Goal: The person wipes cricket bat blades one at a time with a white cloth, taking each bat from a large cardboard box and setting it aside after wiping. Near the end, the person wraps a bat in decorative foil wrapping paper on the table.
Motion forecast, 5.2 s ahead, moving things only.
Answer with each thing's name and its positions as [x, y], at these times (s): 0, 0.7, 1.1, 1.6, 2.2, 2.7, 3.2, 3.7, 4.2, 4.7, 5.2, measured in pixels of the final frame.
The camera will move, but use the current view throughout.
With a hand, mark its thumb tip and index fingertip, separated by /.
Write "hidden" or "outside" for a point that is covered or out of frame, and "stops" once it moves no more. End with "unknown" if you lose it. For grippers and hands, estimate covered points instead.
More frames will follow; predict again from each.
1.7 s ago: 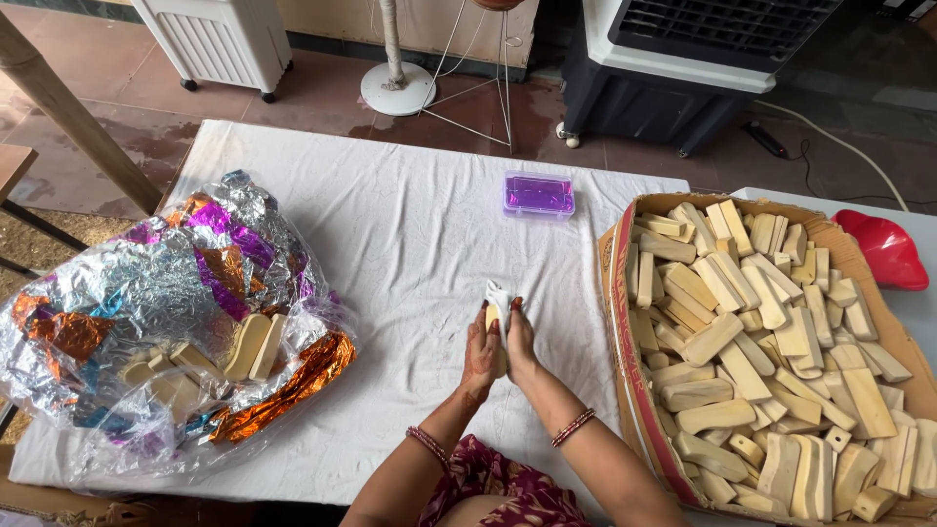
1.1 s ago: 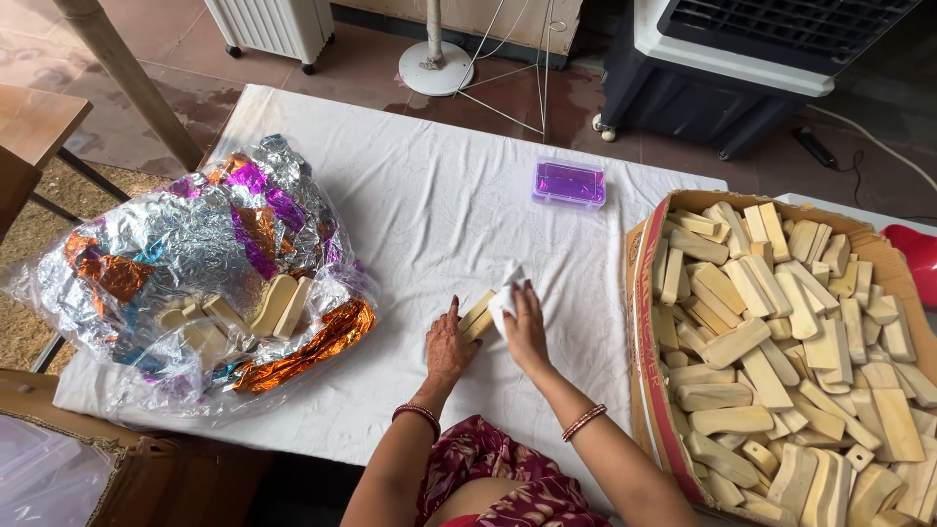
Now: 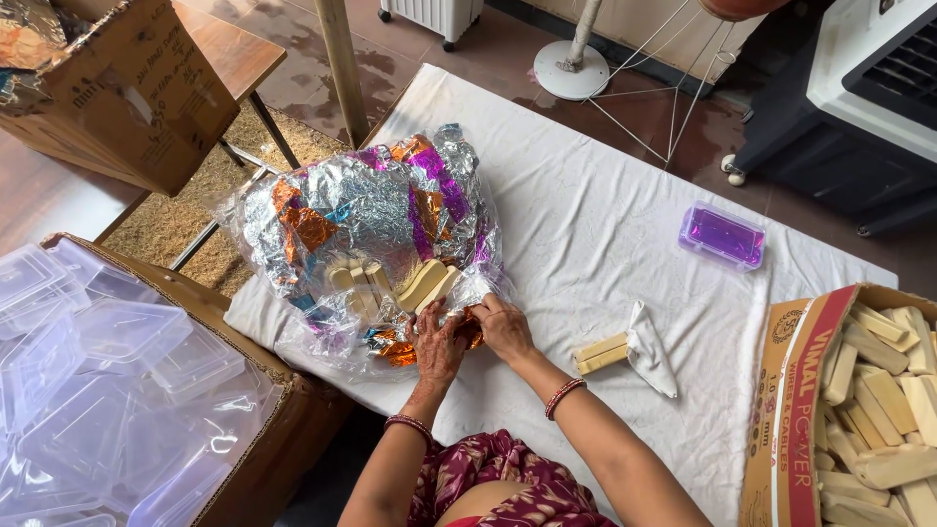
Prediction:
small wooden bat blades: [602, 353] [602, 353] [602, 353] [602, 353] [616, 359] [627, 363] [620, 342] [586, 361] [593, 358] [596, 354] [597, 334]
orange and silver foil sheet: [425, 340] [470, 321] [493, 336] [543, 361] [564, 345] [568, 323] [593, 349] [591, 331] [589, 325] [593, 322] [594, 317]
left hand: [463, 340]/[461, 318] [455, 335]/[460, 324] [460, 348]/[460, 331] [482, 365]/[478, 340] [527, 337]/[510, 319] [539, 349]/[518, 306] [553, 346]/[573, 306] [551, 331]/[563, 310] [568, 363]/[586, 344] [577, 380]/[586, 347] [575, 330]/[569, 327]
right hand: [482, 316]/[476, 313] [506, 333]/[497, 336] [551, 362]/[540, 365] [616, 355]/[614, 351] [626, 345]/[616, 335] [630, 381]/[649, 332] [622, 361]/[641, 336] [592, 380]/[601, 352] [602, 394]/[608, 375] [617, 371]/[619, 368] [623, 344]/[627, 343]

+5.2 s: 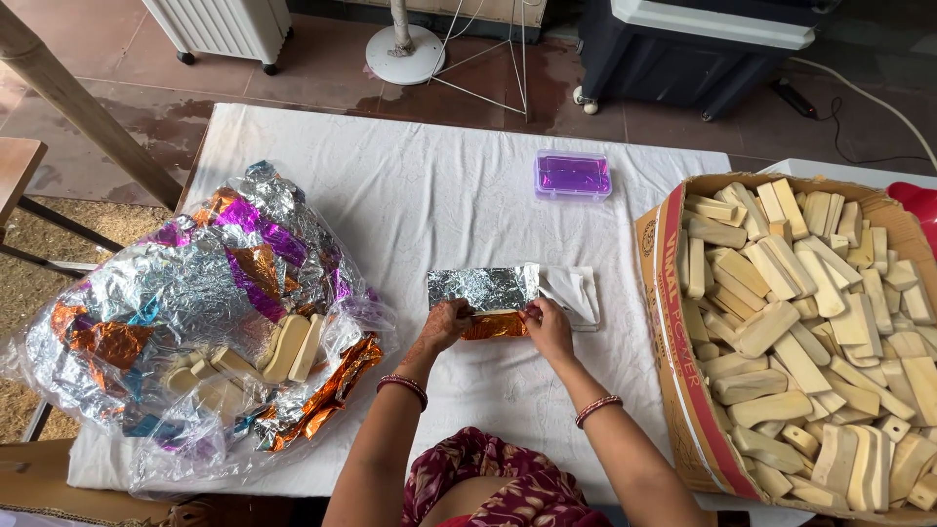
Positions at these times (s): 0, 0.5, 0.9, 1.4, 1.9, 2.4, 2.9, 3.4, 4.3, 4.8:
small wooden bat blades: [495, 313] hidden hidden hidden hidden hidden [481, 341] [518, 307] [483, 331] [488, 345]
orange and silver foil sheet: [483, 300] [479, 299] [478, 297] [476, 295] [480, 296] [480, 301] [479, 302] [467, 309] [483, 312] [480, 314]
left hand: [473, 319]/[467, 318] [472, 308]/[467, 313] [463, 301]/[454, 302] [478, 324]/[484, 301] [484, 327]/[482, 302] [487, 331]/[478, 311] [465, 312]/[470, 297] [483, 351]/[440, 306] [479, 384]/[451, 309] [472, 358]/[482, 323]
right hand: [517, 316]/[521, 312] [511, 321]/[495, 307] [507, 319]/[489, 304] [508, 317]/[493, 302] [493, 320]/[497, 301] [501, 336]/[501, 311] [493, 350]/[491, 321] [520, 331]/[534, 306] [496, 351]/[495, 319] [496, 372]/[496, 323]

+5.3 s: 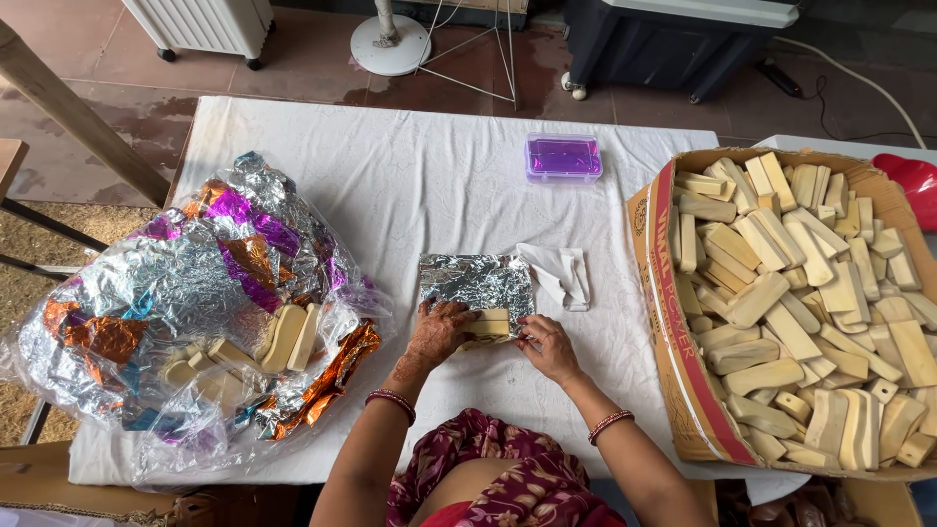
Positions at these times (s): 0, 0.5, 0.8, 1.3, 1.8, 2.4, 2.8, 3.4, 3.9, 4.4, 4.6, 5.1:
orange and silver foil sheet: [474, 293] [475, 292] [479, 292] [479, 289] [479, 291] [482, 293] [481, 290] [480, 284] [479, 280] [482, 278] [476, 277] [486, 274]
left hand: [474, 338]/[477, 313] [473, 323]/[470, 318] [478, 315]/[470, 309] [476, 318]/[469, 304] [430, 303]/[431, 294] [481, 315]/[476, 309] [475, 305]/[473, 302] [486, 311]/[480, 287] [484, 313]/[473, 285] [476, 298]/[475, 272] [470, 293]/[466, 259] [477, 294]/[473, 257]
right hand: [519, 345]/[522, 336] [508, 313]/[516, 314] [513, 306]/[519, 304] [501, 325]/[489, 318] [497, 320]/[487, 314] [504, 311]/[512, 311] [498, 316]/[486, 312] [497, 300]/[483, 289] [489, 295]/[489, 287] [494, 296]/[481, 276] [491, 298]/[480, 272] [482, 272]/[481, 255]

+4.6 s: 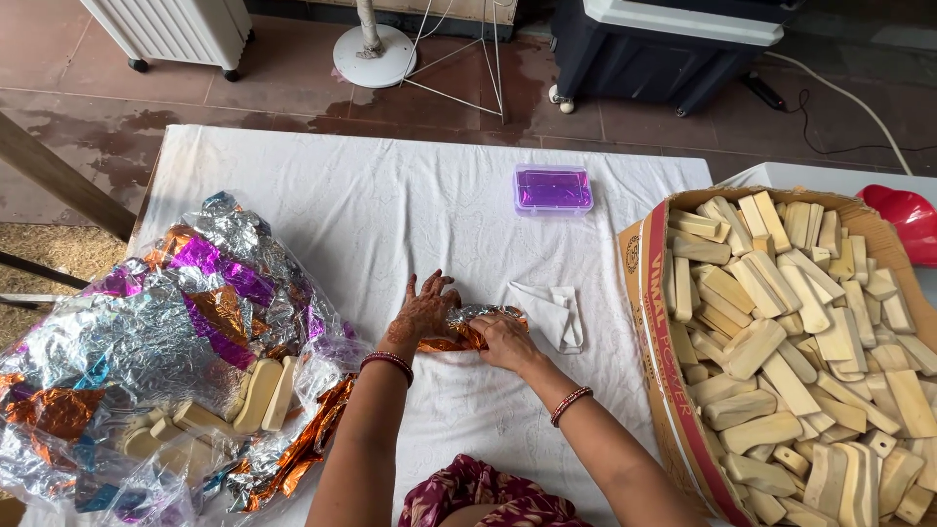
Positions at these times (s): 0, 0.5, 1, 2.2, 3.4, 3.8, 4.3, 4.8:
orange and silver foil sheet: [468, 328] [479, 324] [478, 334] [481, 380] [479, 385] [481, 383] [482, 390] [479, 364]
left hand: [463, 348]/[458, 309] [470, 349]/[465, 307] [463, 334]/[463, 323] [462, 387]/[466, 374] [466, 388]/[468, 376] [464, 386]/[473, 378] [461, 403]/[465, 381] [458, 363]/[459, 354]
right hand: [485, 350]/[472, 322] [474, 321]/[473, 301] [476, 320]/[480, 313] [505, 389]/[498, 379] [504, 384]/[495, 378] [497, 388]/[485, 379] [501, 390]/[490, 384] [498, 364]/[493, 352]

